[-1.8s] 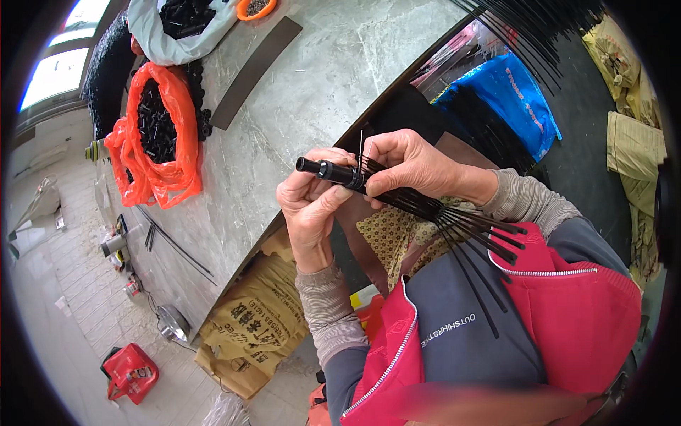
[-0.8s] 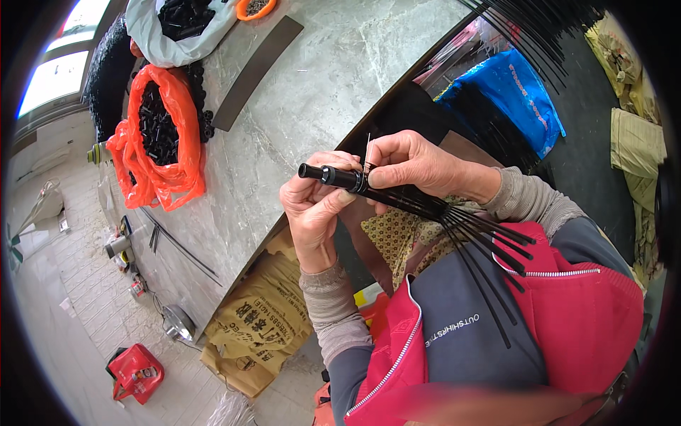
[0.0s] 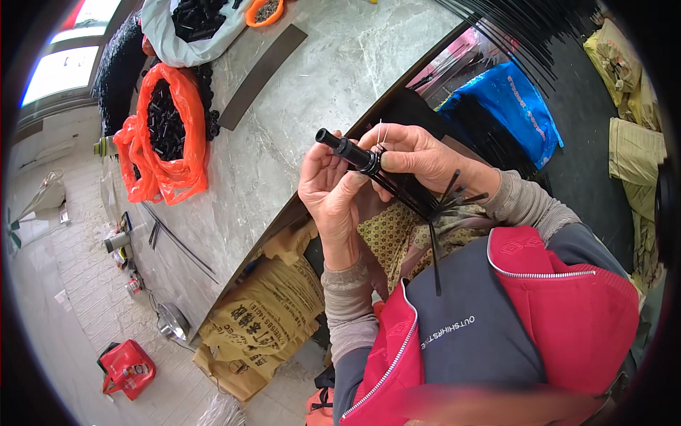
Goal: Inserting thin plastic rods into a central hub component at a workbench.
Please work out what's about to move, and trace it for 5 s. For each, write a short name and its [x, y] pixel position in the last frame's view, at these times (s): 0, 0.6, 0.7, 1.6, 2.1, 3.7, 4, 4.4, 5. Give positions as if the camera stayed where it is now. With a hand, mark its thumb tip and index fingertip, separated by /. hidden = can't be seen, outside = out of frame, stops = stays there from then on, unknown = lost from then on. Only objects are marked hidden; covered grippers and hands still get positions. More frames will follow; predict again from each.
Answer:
black hub with thin rods wired on: [394, 181] [392, 161] [390, 161] [348, 186] [328, 198] [313, 211] [313, 212] [316, 210] [320, 209]
left hand: [362, 170]/[328, 137] [403, 207]/[352, 178] [417, 196]/[363, 172] [352, 188]/[335, 173] [341, 198]/[320, 185] [320, 214]/[309, 206] [323, 215]/[310, 205] [328, 212]/[313, 201] [330, 212]/[315, 199]
right hand: [383, 156]/[358, 149] [386, 137]/[362, 130] [387, 138]/[363, 128] [360, 176]/[333, 165] [345, 194]/[318, 181] [335, 206]/[331, 196] [334, 205]/[329, 194] [336, 202]/[323, 192] [341, 202]/[317, 190]

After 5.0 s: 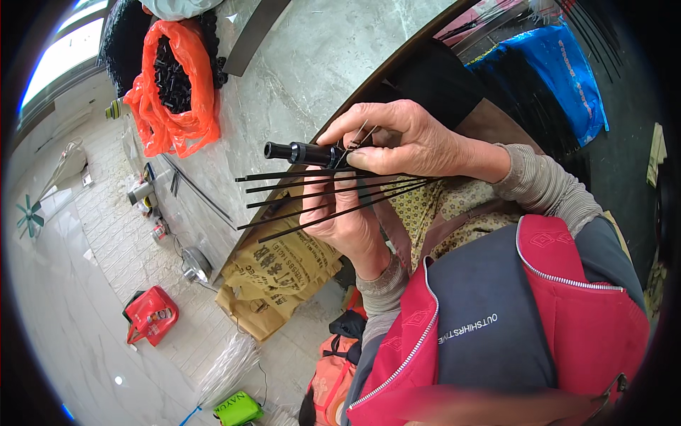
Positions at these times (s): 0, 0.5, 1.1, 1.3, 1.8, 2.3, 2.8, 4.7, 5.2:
black hub with thin rods wired on: [332, 167] [335, 155] [388, 131] [399, 125] [419, 111] [446, 106] [440, 102] [326, 169] [325, 169]
left hand: [344, 171]/[328, 154] [352, 163]/[334, 147] [398, 152]/[377, 130] [401, 168]/[385, 127] [408, 127]/[400, 104] [428, 122]/[409, 101] [421, 112]/[384, 73] [330, 167]/[309, 142] [325, 169]/[304, 143]
right hand: [357, 161]/[328, 147] [361, 152]/[335, 138] [401, 132]/[380, 109] [411, 120]/[396, 100] [425, 99]/[405, 77] [442, 102]/[424, 81] [434, 85]/[417, 67] [341, 167]/[329, 143] [339, 166]/[341, 142]

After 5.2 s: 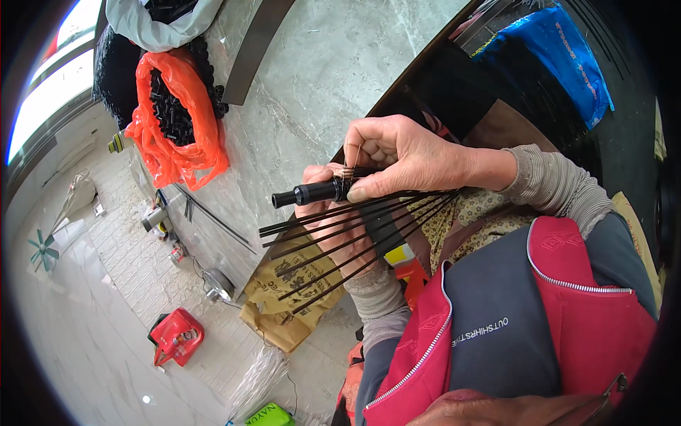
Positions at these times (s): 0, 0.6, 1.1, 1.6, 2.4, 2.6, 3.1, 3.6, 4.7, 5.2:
black hub with thin rods wired on: [343, 200] [347, 203] [348, 201] [354, 196] [429, 124] [463, 101] [549, 70] [571, 66] [373, 152] [348, 176]
left hand: [342, 199]/[318, 174] [357, 206]/[331, 179] [358, 200]/[331, 174] [354, 198]/[340, 175] [414, 133]/[393, 110] [446, 106]/[427, 71] [530, 76]/[489, 27] [554, 67]/[510, 31] [406, 182]/[373, 157] [360, 176]/[342, 165]
right hand: [357, 197]/[356, 171] [363, 200]/[364, 176] [366, 191]/[364, 176] [369, 186]/[371, 171] [431, 116]/[416, 98] [448, 111]/[425, 73] [480, 32]/[462, 31] [532, 45]/[508, 39] [392, 147]/[404, 138] [379, 177]/[383, 163]

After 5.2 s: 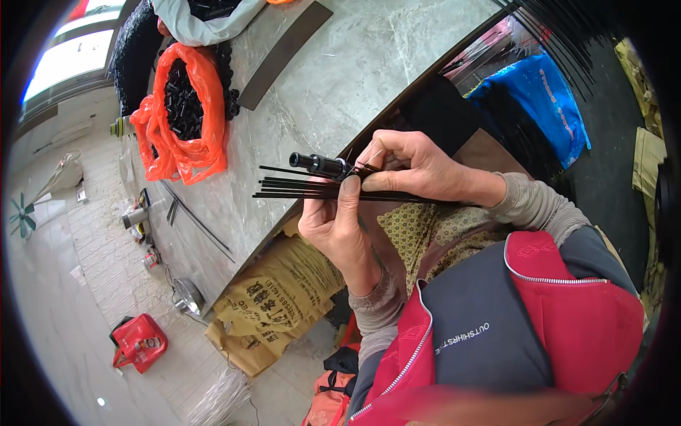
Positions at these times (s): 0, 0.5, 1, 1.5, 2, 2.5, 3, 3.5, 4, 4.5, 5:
black hub with thin rods wired on: [343, 177] [339, 176] [332, 174] [330, 181] [340, 180] [328, 179] stops
left hand: [354, 177]/[339, 167] [349, 175]/[334, 165] [344, 173]/[330, 164] [344, 183]/[328, 171] [357, 182]/[336, 169] [338, 180]/[321, 171] [335, 183]/[319, 175] [332, 181]/[319, 178] [333, 183]/[318, 177] [333, 184]/[316, 178] [335, 178]/[320, 172]
right hand: [369, 181]/[374, 169] [369, 179]/[371, 171] [360, 173]/[362, 169] [352, 166]/[343, 163] [346, 157]/[351, 166] [357, 184]/[358, 175] [353, 182]/[355, 176] [348, 179]/[353, 169] [351, 185]/[356, 174] [349, 184]/[356, 176] [348, 180]/[358, 173]

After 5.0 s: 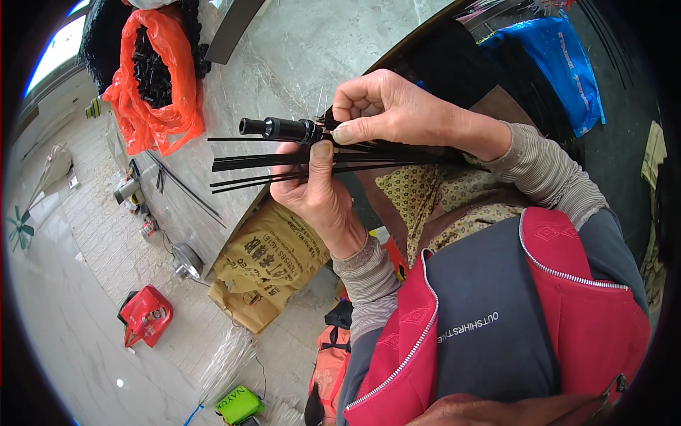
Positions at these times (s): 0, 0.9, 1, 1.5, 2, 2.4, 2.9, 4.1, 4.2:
black hub with thin rods wired on: [309, 141] [315, 131] [313, 137] [309, 148] [305, 150] [308, 146] [305, 150] [307, 156] [307, 155]
left hand: [323, 140]/[305, 133] [330, 128]/[315, 120] [327, 133]/[311, 126] [322, 145]/[304, 141] [319, 148]/[304, 145] [324, 145]/[306, 141] [319, 147]/[301, 143] [322, 155]/[301, 147] [322, 155]/[301, 146]
right hand: [339, 141]/[352, 132] [343, 131]/[353, 121] [341, 135]/[351, 125] [345, 142]/[349, 137] [337, 147]/[348, 137] [337, 143]/[349, 136] [339, 143]/[342, 139] [338, 155]/[352, 143] [338, 155]/[353, 143]

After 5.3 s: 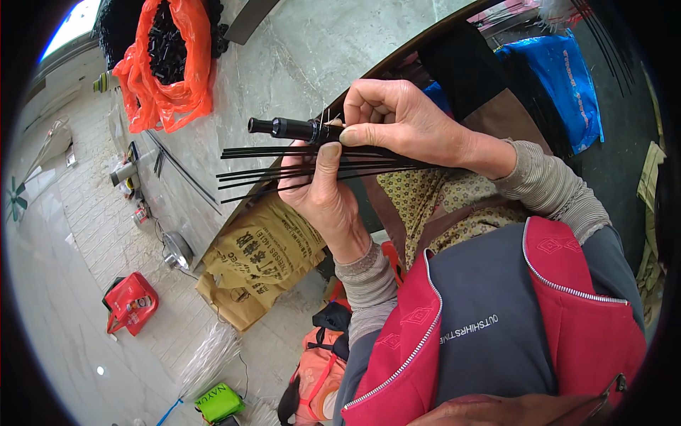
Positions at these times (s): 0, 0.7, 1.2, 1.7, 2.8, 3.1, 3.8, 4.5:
left hand: [332, 140]/[318, 130] [330, 140]/[317, 129] [333, 148]/[311, 131] [324, 145]/[304, 130] [321, 148]/[303, 130] [322, 145]/[306, 127] [323, 149]/[306, 130] [325, 152]/[310, 131]
right hand: [346, 141]/[360, 131] [339, 129]/[345, 117] [339, 124]/[347, 124] [351, 142]/[352, 133] [349, 147]/[345, 133] [349, 144]/[349, 134] [350, 146]/[344, 136] [352, 155]/[336, 144]

